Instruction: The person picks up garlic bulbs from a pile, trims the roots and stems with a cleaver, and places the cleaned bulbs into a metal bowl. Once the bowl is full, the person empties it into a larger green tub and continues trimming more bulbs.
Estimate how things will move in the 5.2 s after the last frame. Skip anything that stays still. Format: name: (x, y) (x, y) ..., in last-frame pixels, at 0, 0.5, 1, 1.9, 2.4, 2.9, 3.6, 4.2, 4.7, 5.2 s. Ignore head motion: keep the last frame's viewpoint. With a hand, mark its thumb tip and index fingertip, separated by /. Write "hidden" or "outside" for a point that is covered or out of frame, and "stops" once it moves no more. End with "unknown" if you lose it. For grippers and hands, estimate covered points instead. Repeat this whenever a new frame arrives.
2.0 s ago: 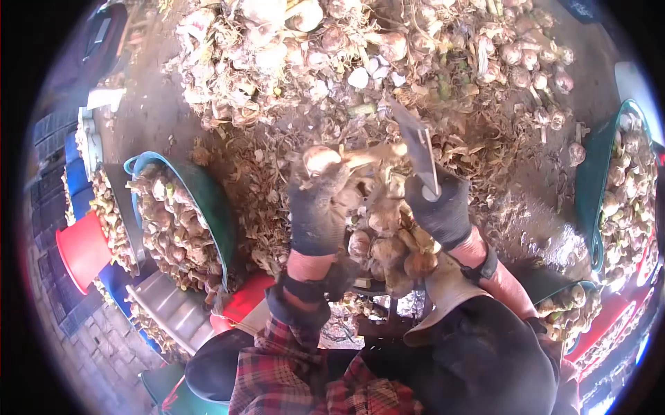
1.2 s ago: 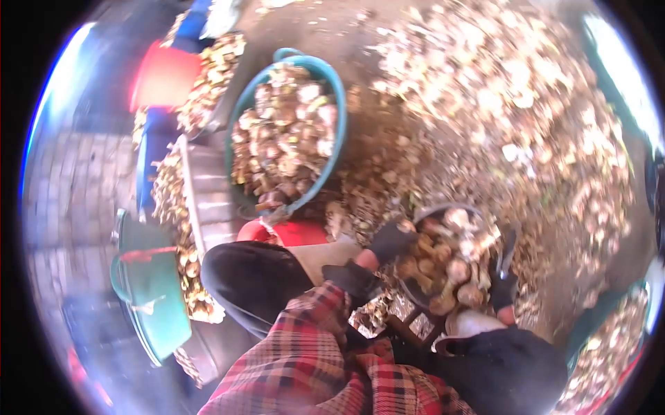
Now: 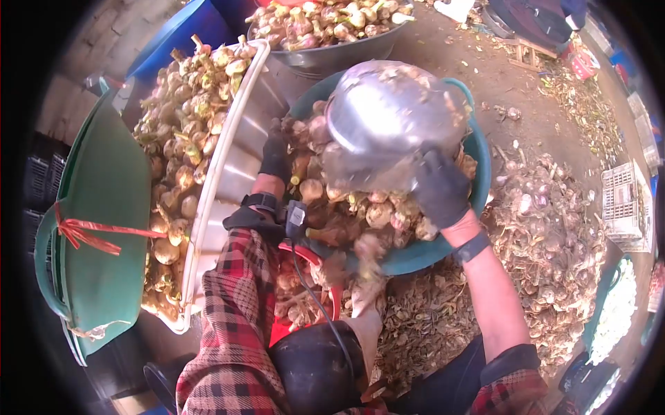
steel cleaver: (556, 242) (506, 140) (482, 116) (585, 216) (643, 284) hidden (608, 345) (575, 343) (506, 361) (602, 324)
round metal bowl: (397, 116) (462, 98) (437, 79) (537, 160) (616, 212) (646, 272) (581, 249) (532, 315) (441, 355) (441, 355)
left hand: (280, 117)/(298, 119) (396, 162)/(397, 123) (374, 111)/(377, 99) (358, 236)/(369, 205) (380, 9)/outside (400, 153)/(416, 93) (453, 125)/(452, 102) (447, 237)/(465, 225) (507, 300)/(520, 279) (577, 286)/(590, 272)
right hand: (423, 171)/(419, 163) (487, 164)/(498, 168) (474, 140)/(484, 139) (545, 224)/(553, 223) (602, 280)/(608, 276) (626, 337)/(627, 335) (586, 314)/(585, 315) (535, 366)/(550, 360) (492, 382)/(490, 386) (597, 333)/(599, 330)

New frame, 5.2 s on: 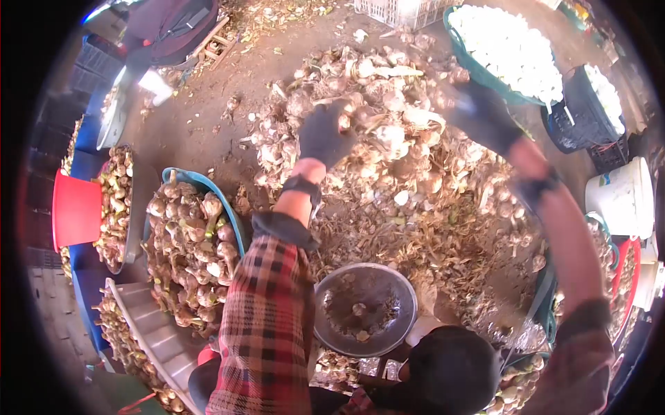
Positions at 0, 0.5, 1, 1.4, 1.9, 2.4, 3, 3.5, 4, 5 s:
steel cleaver: (436, 95) (385, 182) hidden (488, 193) (391, 226) (405, 223) (377, 262) (413, 236) (407, 238) (394, 242)
garlic bulb: hidden hidden hidden hidden hidden (331, 233) (374, 240) (373, 257) (383, 266) (391, 301)
left hand: (352, 130)/(346, 102) (352, 253)/(346, 237) (158, 357)/(149, 332) (319, 272)/(312, 258) (335, 226)/(322, 216) (346, 237)/(338, 218) (380, 269)/(375, 245) (387, 262)/(380, 240) (397, 280)/(396, 258) (309, 230)/(308, 208)
right hand: (443, 112)/(451, 101) (412, 199)/(415, 181) (644, 187)/(642, 121) (425, 265)/(434, 251) (391, 247)/(404, 246) (404, 250)/(411, 249) (402, 267)/(412, 258) (418, 253)/(423, 253) (401, 264)/(404, 262) (397, 262)/(402, 264)

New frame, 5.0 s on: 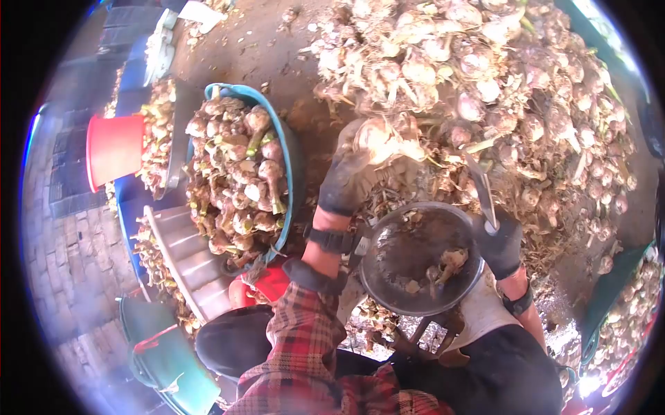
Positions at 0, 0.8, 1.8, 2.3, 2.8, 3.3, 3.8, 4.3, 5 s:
steel cleaver: (481, 190) (448, 211) (460, 210) (478, 206) (466, 208) (497, 176) (494, 203) (508, 189) (519, 202)
garlic bulb: (376, 138) (442, 181) (446, 215) (445, 193) (458, 225) (443, 199) (458, 258) (449, 252) (449, 252)
left hand: (373, 152)/(375, 124) (431, 222)/(430, 194) (464, 242)/(463, 202) (469, 218)/(454, 171) (472, 254)/(474, 214) (450, 197)/(451, 164) (471, 282)/(487, 254) (466, 197)/(475, 187) (497, 186)/(496, 155)
right hand: (480, 217)/(484, 220) (483, 240)/(495, 225) (487, 233)/(497, 227) (493, 228)/(499, 223) (485, 232)/(492, 225) (492, 208)/(495, 214) (493, 223)/(496, 222) (501, 217)/(505, 224) (516, 221)/(519, 223)

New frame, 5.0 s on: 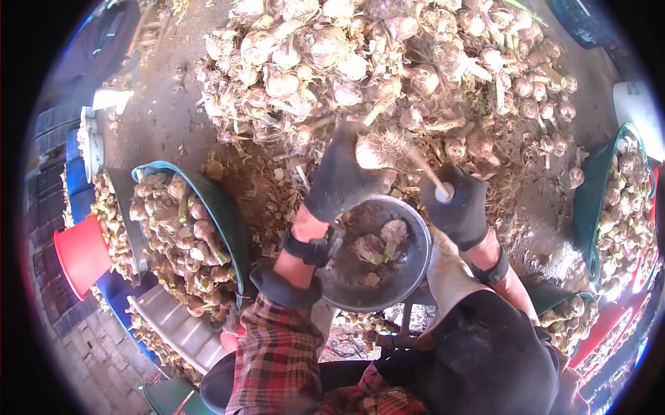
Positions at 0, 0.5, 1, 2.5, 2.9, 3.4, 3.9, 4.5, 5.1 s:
steel cleaver: (424, 166) (371, 201) (402, 165) (400, 195) (448, 134) (458, 119) (375, 204) (433, 162) (461, 148)
garlic bulb: (376, 151) (373, 168) (374, 223) (371, 189) (382, 267) stops
garlic bulb: hidden hidden hidden hidden hidden (419, 175) (380, 170) (336, 166) (398, 236)
left hand: (387, 163)/(371, 133) (366, 214)/(369, 185) (392, 239)/(383, 194) (377, 196)/(383, 175) (399, 263)/(400, 233) (416, 189)/(413, 146) (394, 215)/(388, 188) (360, 170)/(338, 154) (409, 245)/(403, 226)
right hand: (428, 188)/(434, 188) (413, 212)/(420, 191) (431, 190)/(436, 183) (417, 203)/(422, 193) (456, 160)/(468, 157) (432, 173)/(435, 174) (415, 215)/(423, 197) (433, 189)/(436, 193) (462, 176)/(472, 173)

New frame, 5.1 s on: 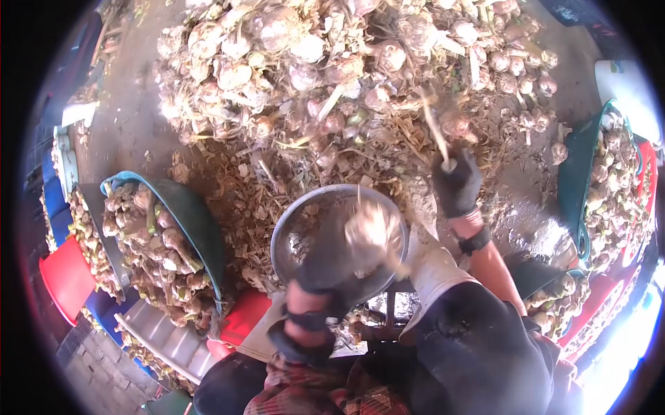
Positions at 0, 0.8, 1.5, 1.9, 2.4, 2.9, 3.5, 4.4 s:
steel cleaver: (433, 127) (369, 168) (358, 215) (380, 164) (386, 146) (388, 127) (396, 120) (328, 197)
garlic bulb: (370, 228) (376, 252) (376, 252) (376, 252) (376, 252) hidden hidden hidden
garlic bulb: hidden (354, 175) (352, 189) (336, 200) (297, 174) (366, 257) (379, 259) hidden
garlic bulb: hidden hidden hidden hidden hidden hidden (346, 153) (341, 170)
left hand: (381, 239)/(374, 218) (381, 182)/(356, 152) (366, 224)/(353, 190) (361, 214)/(331, 173) (317, 177)/(294, 153) (375, 294)/(380, 241) (347, 153)/(336, 145) (335, 209)/(327, 181)
right hand: (437, 157)/(447, 153) (395, 190)/(407, 174) (382, 212)/(385, 193) (406, 186)/(410, 179) (395, 179)/(398, 181) (402, 152)/(411, 147) (369, 179)/(379, 168) (372, 205)/(381, 189)

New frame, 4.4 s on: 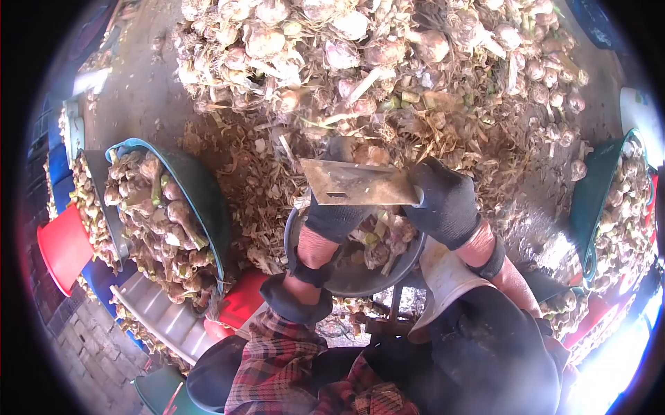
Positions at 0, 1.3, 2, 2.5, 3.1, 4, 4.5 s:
steel cleaver: (359, 184) (419, 135) (406, 160) (426, 136) (361, 182) (424, 142) (400, 155)
garlic bulb: (371, 157) (367, 184) (365, 197) (365, 197) hidden hidden hidden
garlic bulb: hidden hidden hidden (330, 113) (360, 144) (368, 171) (349, 166)
left hand: (360, 197)/(354, 166) (367, 170)/(367, 151) (341, 141)/(355, 136) (336, 126)/(320, 95) (359, 196)/(355, 170) (379, 182)/(360, 145) (362, 182)/(358, 151)
right hand: (404, 198)/(416, 182) (405, 165)/(411, 166) (411, 185)/(417, 185) (422, 171)/(428, 176) (403, 196)/(412, 174) (425, 171)/(433, 175) (397, 178)/(405, 172)

